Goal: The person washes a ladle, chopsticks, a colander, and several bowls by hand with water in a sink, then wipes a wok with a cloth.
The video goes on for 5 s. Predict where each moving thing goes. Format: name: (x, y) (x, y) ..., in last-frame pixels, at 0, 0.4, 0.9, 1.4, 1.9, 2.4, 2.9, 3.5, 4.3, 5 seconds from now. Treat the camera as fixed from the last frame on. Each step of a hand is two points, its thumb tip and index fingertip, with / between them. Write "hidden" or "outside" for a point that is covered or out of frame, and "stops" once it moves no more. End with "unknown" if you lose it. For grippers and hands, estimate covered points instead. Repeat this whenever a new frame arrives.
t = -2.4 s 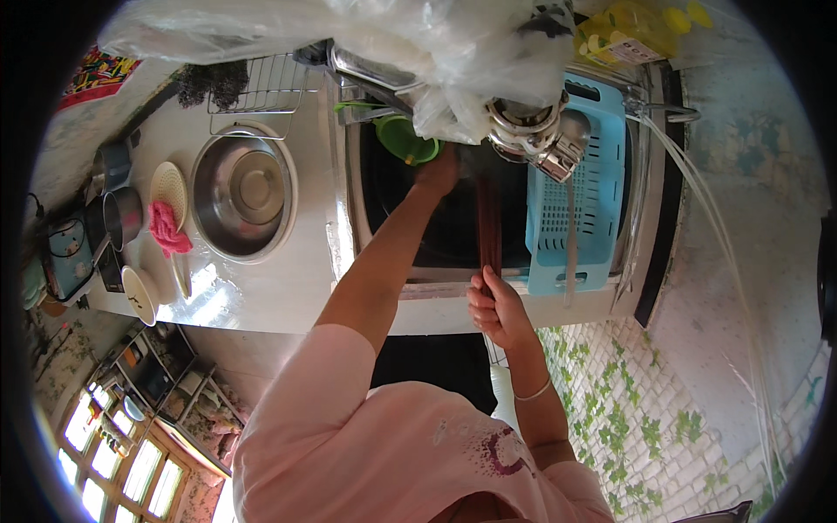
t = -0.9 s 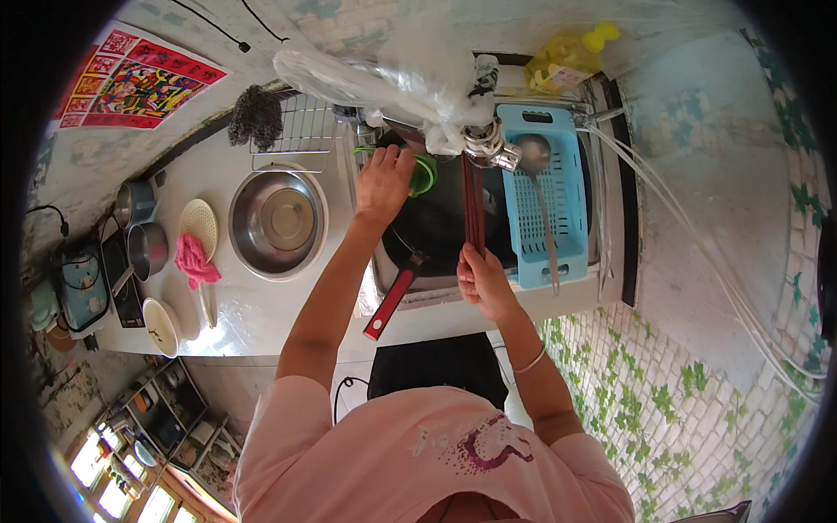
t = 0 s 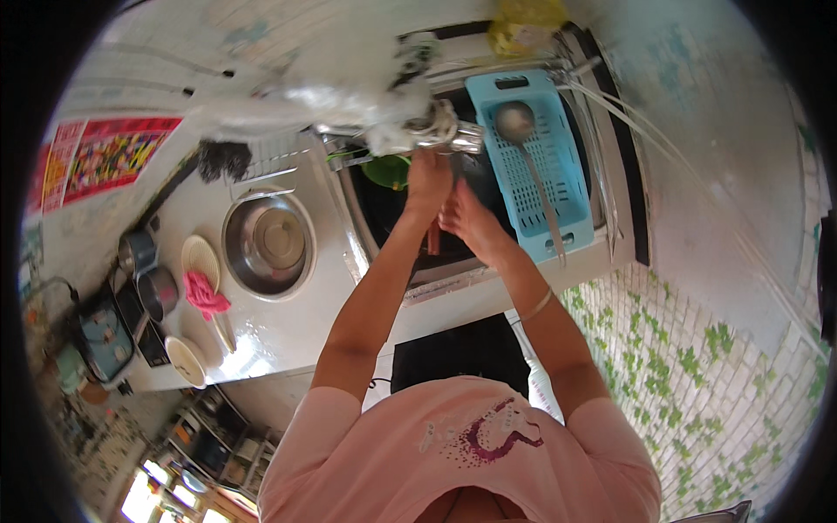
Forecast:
bunch of dark red chopsticks: (435, 216) (408, 186) (430, 189) (429, 193) (439, 186) (439, 190) (474, 142) (518, 145) (593, 186) (348, 401)
steel ladle: (534, 173) (534, 173) (534, 173) (534, 173) (534, 173) (534, 173) (534, 173) (534, 173) (578, 203) (335, 400)
left hand: (450, 156)/(448, 159) (407, 148)/(419, 142) (423, 138)/(423, 132) (432, 150)/(411, 131) (421, 210)/(429, 228) (439, 212)/(445, 230) (413, 192)/(435, 184) (397, 196)/(411, 190) (353, 284)/(364, 277) (347, 414)/(348, 399)
right hand: (459, 179)/(445, 195) (424, 144)/(402, 143) (441, 144)/(412, 147) (442, 153)/(421, 152) (453, 140)/(439, 144) (451, 113)/(440, 120) (505, 80)/(501, 117) (513, 178)/(518, 182) (578, 216)/(577, 228) (376, 407)/(381, 392)

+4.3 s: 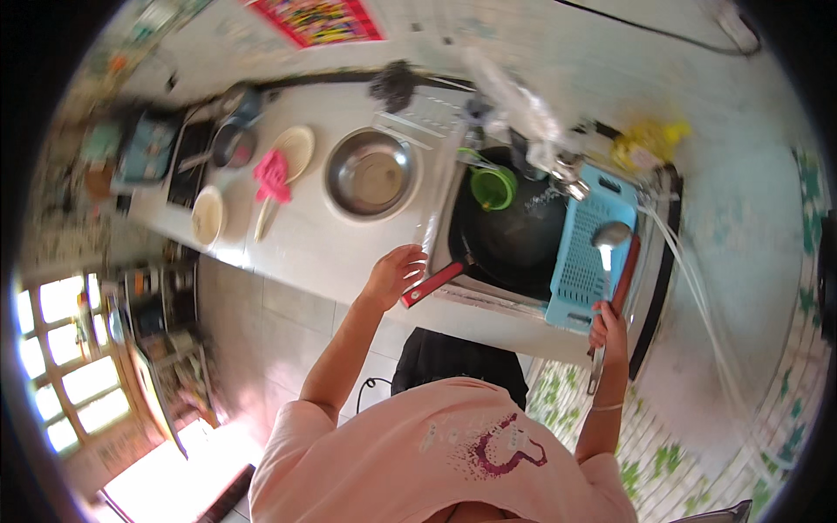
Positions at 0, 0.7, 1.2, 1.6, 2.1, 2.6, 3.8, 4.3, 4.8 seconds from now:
bunch of dark red chopsticks: (624, 285) (329, 345) (195, 318) (151, 267) (132, 262) (100, 277) (95, 289) (99, 286) (101, 282)
steel ladle: (605, 294) (315, 341) (233, 402) (231, 404) (271, 409) (176, 366) (166, 354) stops
left hand: (407, 250)/(418, 251) (327, 349)/(338, 336) (231, 403)/(236, 403) (231, 400)/(235, 399) (269, 408)/(273, 405) (177, 366)/(180, 365) (167, 353)/(169, 354) (163, 349)/(165, 350) (166, 346)/(167, 347)
right hand: (601, 302)/(595, 312) (359, 357)/(370, 348) (212, 318)/(229, 327) (161, 260)/(170, 269) (142, 263)/(147, 267) (107, 276)/(109, 275) (99, 285)/(99, 282) (104, 281)/(100, 273) (108, 282)/(107, 279)

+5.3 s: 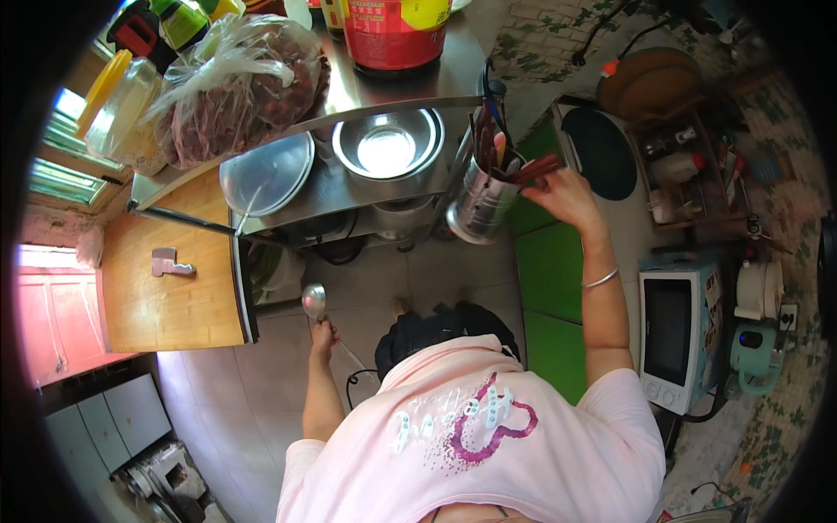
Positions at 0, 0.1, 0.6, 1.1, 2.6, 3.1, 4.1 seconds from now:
bunch of dark red chopsticks: (528, 171) (526, 157) (490, 192) (490, 192) hidden hidden hidden
steel ladle: (330, 332) (332, 333) (333, 312) (339, 301) (675, 214) (741, 59) hidden
left hand: (325, 316)/(330, 325) (329, 316)/(334, 326) (330, 293)/(336, 300) (334, 281)/(340, 289) (598, 244)/(621, 224) (558, 202)/(568, 168) (548, 179)/(543, 142)
right hand: (525, 194)/(522, 182) (530, 185)/(526, 174) (546, 130)/(548, 123) (486, 117)/(495, 111) (680, 204)/(671, 205) (747, 49)/(739, 52) unknown

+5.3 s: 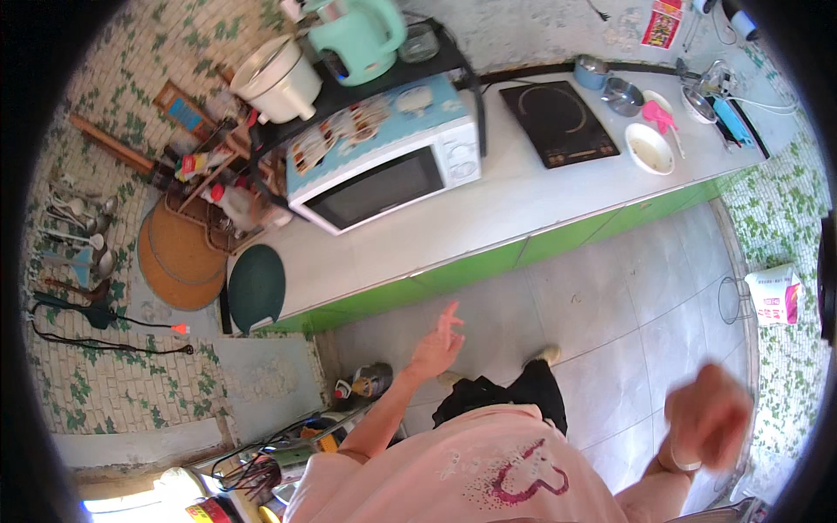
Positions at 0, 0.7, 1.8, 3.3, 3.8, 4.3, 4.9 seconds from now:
blue plastic drain basket: (732, 122) (732, 122) (732, 122) (732, 122) (727, 119) (740, 131) (751, 143)
left hand: (457, 340)/(450, 305) (637, 266)/(645, 241) (735, 198)/(734, 191) (702, 130)/(700, 125) (712, 127)/(710, 119) (710, 126)/(708, 119) (713, 119)/(712, 114)
right hand: (708, 414)/(669, 414) (770, 270)/(755, 270) (818, 206)/(814, 207) (743, 145)/(741, 148) (734, 142)/(734, 140) (751, 152)/(752, 155) (755, 158)/(757, 159)

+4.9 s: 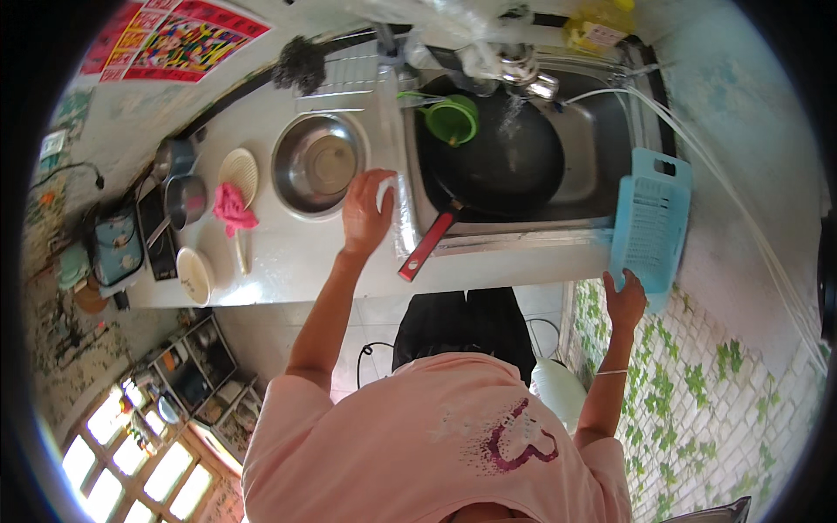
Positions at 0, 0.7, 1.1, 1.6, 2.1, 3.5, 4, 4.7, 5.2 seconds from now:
cream plastic skimmer spoon: (238, 194) hidden hidden hidden hidden (238, 206) (282, 215) (537, 195) (548, 162)
pink cloth: (233, 209) (233, 209) (233, 209) (233, 209) (233, 209) (233, 209) (281, 239) (306, 249) (306, 249)
left hand: (388, 191)/(392, 175) outside (586, 4)/outside (515, 186)/(513, 167) (489, 179)/(489, 169) (265, 228)/(265, 234) (319, 261)/(326, 258) (485, 181)/(497, 162) (522, 174)/(531, 163)
right hand: (612, 273)/(625, 272) outside outside (607, 181)/(603, 177) (412, 118)/(405, 133) (478, 232)/(490, 252) (341, 266)/(343, 254) (548, 261)/(546, 258) (542, 208)/(535, 215)

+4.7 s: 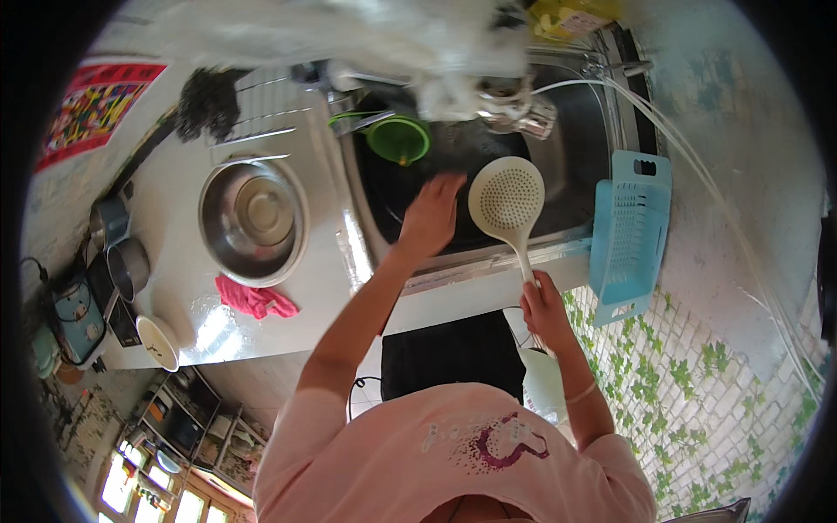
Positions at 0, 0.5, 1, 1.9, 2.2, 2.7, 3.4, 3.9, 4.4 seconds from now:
cream plastic skimmer spoon: (511, 222) (508, 182) (496, 180) (492, 168) (481, 163) (478, 159) (507, 169) (507, 188) (513, 192)
grey mesh scrubbing cloth: hidden (491, 176) (489, 169) (486, 156) (491, 169) (500, 196) (496, 149) (492, 116) (473, 149)
left hand: (448, 202)/(460, 180) (486, 180)/(494, 167) (499, 167)/(503, 151) (485, 164)/(488, 153) (448, 144)/(451, 133) (494, 203)/(496, 194) (427, 147)/(427, 144) (498, 152)/(501, 133) (472, 163)/(473, 156)
right hand: (526, 286)/(522, 280) (513, 224)/(506, 232) (506, 221)/(505, 230) (502, 215)/(501, 219) (496, 210)/(496, 218) (510, 195)/(499, 211) (518, 236)/(520, 228) (521, 247)/(516, 248) (530, 253)/(534, 249)

